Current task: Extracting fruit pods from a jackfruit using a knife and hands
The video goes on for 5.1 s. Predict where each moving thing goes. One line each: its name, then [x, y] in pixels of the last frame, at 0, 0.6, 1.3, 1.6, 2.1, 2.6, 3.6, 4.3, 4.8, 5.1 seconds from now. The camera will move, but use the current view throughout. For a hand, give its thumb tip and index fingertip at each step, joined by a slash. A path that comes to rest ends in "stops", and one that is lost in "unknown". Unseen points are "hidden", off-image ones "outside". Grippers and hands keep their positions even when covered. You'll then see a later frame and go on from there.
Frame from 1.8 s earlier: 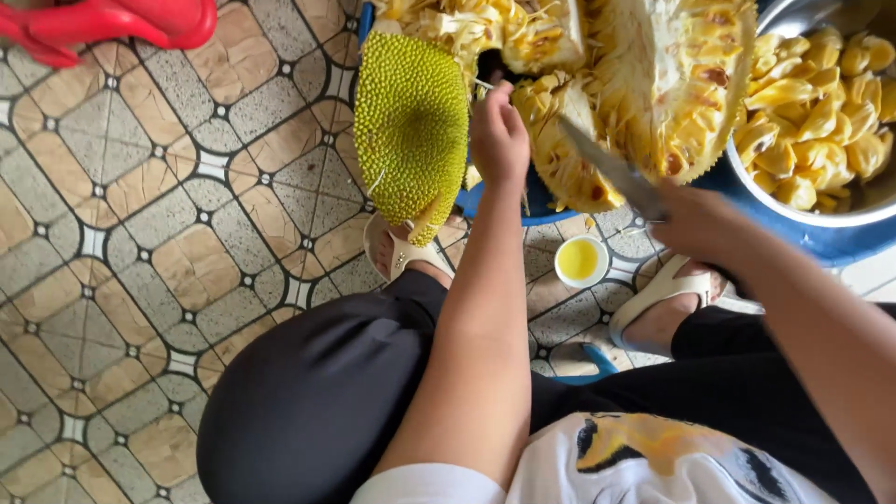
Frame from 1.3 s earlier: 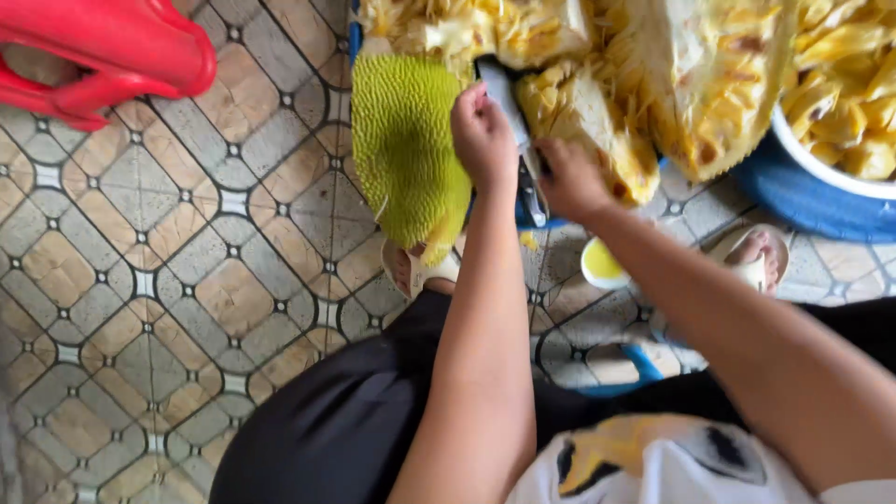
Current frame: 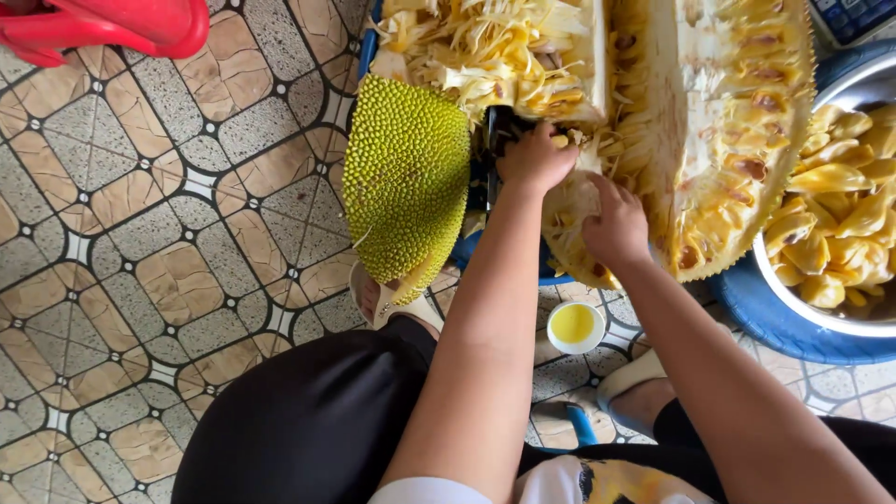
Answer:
small jackfruit wedge: [577, 213] [574, 209] [570, 227] [571, 229] [595, 231] [589, 211] [582, 219] [579, 203] [588, 208] [589, 200]
left hand: [569, 146]/[553, 133] [541, 142]/[530, 141] [535, 173]/[518, 169] [535, 184]/[533, 188] [553, 172]/[545, 171] [540, 173]/[542, 179] [545, 161]/[542, 157] [540, 157]/[539, 171] [553, 169]/[552, 159] [543, 176]/[539, 162]
right hand: [589, 213]/[595, 171] [598, 207]/[616, 190] [519, 164]/[531, 153] [535, 149]/[537, 158] [563, 145]/[563, 140] outside/[889, 137] [573, 198]/[574, 177] [572, 217]/[577, 191] [587, 216]/[596, 192] [598, 215]/[605, 188]

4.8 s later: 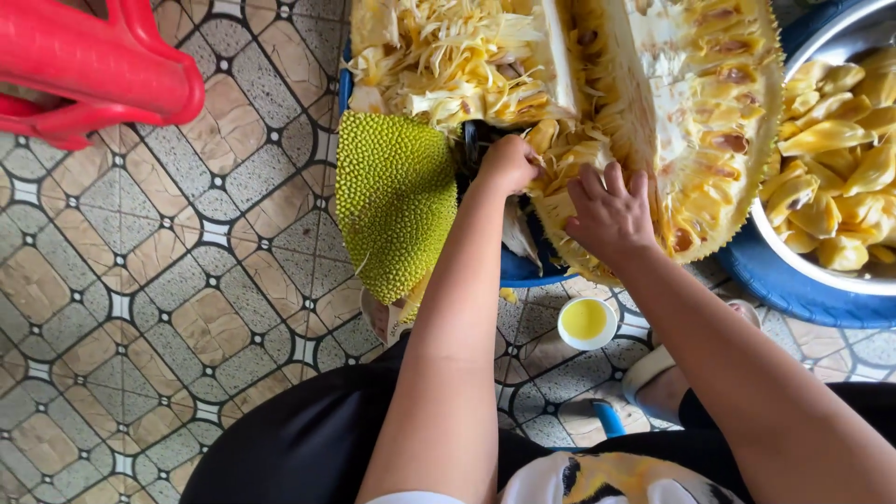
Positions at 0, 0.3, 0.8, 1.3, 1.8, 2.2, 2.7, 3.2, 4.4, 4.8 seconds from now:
yellow jackfruit pod: [540, 137] [539, 140] [518, 184] [543, 134] [598, 206] [682, 211] [692, 240] [808, 241] hidden hidden
left hand: [539, 170]/[537, 160] [530, 178]/[525, 165] [519, 179]/[521, 174] [544, 138]/[544, 111] [597, 189]/[563, 134] [690, 247]/[664, 209] [703, 268]/[684, 256] [596, 243]/[579, 184] [494, 191]/[491, 186] [528, 147]/[516, 141]
right hand: [575, 212]/[579, 187] [585, 210]/[586, 183] [597, 205]/[594, 181] [566, 165]/[568, 153] [627, 254]/[643, 212] [715, 221]/[691, 197] [703, 254]/[689, 230] [879, 243]/[817, 230] [845, 161]/[867, 181] [810, 52]/[781, 58]

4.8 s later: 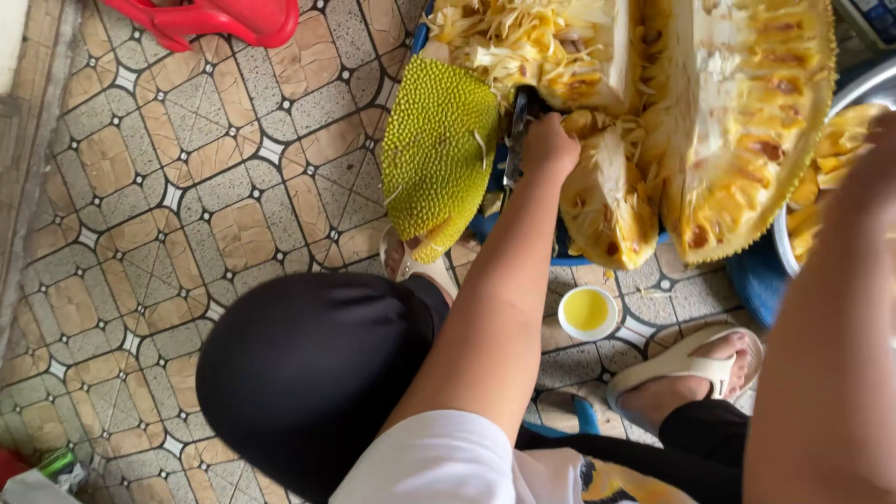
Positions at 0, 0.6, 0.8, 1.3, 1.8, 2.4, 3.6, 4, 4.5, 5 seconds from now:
small jackfruit wedge: [609, 190] [601, 207] [608, 199] [610, 214] [609, 207] [618, 208] [631, 193] [628, 184] [621, 189] [654, 228]
yellow jackfruit pod: [581, 125] [588, 120] [589, 119] [594, 131] [594, 124] hidden hidden hidden [557, 152] [641, 183]
left hand: [574, 133]/[564, 127] [590, 128]/[578, 128] [603, 127]/[583, 132] [610, 140]/[597, 132] [602, 128]/[599, 129] [601, 144]/[593, 152] [595, 143]/[583, 147] [589, 140]/[580, 123] [582, 143]/[569, 150] [635, 154]/[642, 129]
right hand: [878, 81]/[847, 86] [602, 180]/[611, 148] [620, 176]/[625, 148] [611, 141]/[618, 133] [617, 150]/[621, 152] [597, 181]/[624, 158] [614, 177]/[634, 151] [618, 176]/[639, 154] [615, 174]/[625, 156] [678, 152]/[660, 140]

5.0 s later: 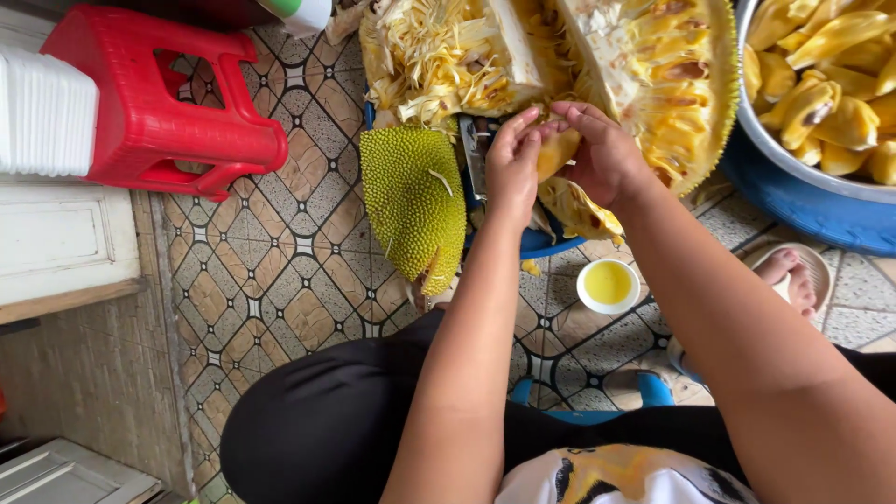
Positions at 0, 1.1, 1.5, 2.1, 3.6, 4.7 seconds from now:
black-handled knife: [475, 168] [475, 168] [475, 168] hidden [478, 281] [465, 252]
small jackfruit wedge: [577, 199] [577, 199] [531, 177] [527, 171] [537, 173] [539, 170]
left hand: [537, 129]/[536, 106] [492, 165]/[474, 143] [537, 145]/[538, 130] [449, 135]/[448, 119] [540, 183]/[545, 166] [547, 223]/[560, 190]
right hand: [568, 112]/[556, 107] [859, 25]/[852, 16] [658, 82]/[664, 75] [487, 231]/[501, 211] [571, 272]/[584, 274] [554, 240]/[555, 254]

